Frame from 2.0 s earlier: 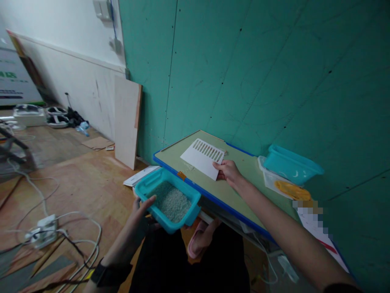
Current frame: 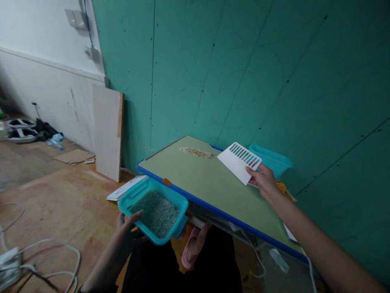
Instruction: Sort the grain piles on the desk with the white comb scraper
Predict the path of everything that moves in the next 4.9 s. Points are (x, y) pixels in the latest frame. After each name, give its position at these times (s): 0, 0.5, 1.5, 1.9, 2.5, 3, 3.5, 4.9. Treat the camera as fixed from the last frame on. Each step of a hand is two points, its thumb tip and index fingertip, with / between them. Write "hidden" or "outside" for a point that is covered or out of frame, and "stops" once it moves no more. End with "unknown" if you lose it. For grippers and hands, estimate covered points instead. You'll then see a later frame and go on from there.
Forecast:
white comb scraper: (239, 162) (239, 157) (214, 147) (222, 151) (219, 153) (225, 154) (219, 154) (222, 151)
right hand: (243, 168)/(246, 164) (242, 163)/(242, 156) (220, 154)/(218, 152) (226, 157)/(224, 155) (220, 159)/(218, 154) (225, 160)/(224, 153) (220, 161)/(219, 154) (226, 153)/(226, 152)

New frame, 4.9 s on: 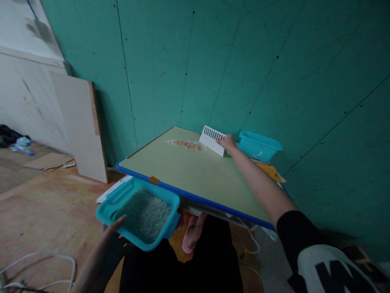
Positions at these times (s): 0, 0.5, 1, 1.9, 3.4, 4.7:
white comb scraper: (213, 140) (216, 144) (219, 149) (210, 150) (196, 153) (189, 168)
teal plastic tub with white rice: (140, 212) (140, 212) (140, 212) (141, 211) (153, 215) (150, 208)
right hand: (216, 142)/(217, 140) (219, 146)/(219, 144) (222, 151)/(223, 149) (215, 151)/(215, 150) (201, 157)/(202, 158) (196, 173)/(193, 174)

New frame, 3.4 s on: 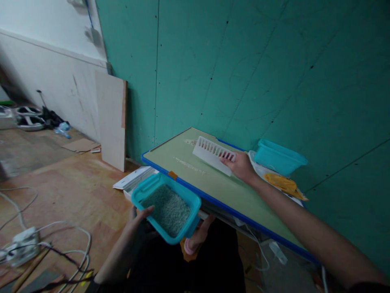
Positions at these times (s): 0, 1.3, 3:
white comb scraper: (214, 155) (206, 168) hidden
teal plastic tub with white rice: (166, 207) (166, 200) (160, 198)
left hand: (157, 204)/(146, 197) (152, 193)/(143, 192) (149, 193)/(142, 193)
right hand: (218, 159)/(219, 161) (213, 174)/(209, 175) unknown

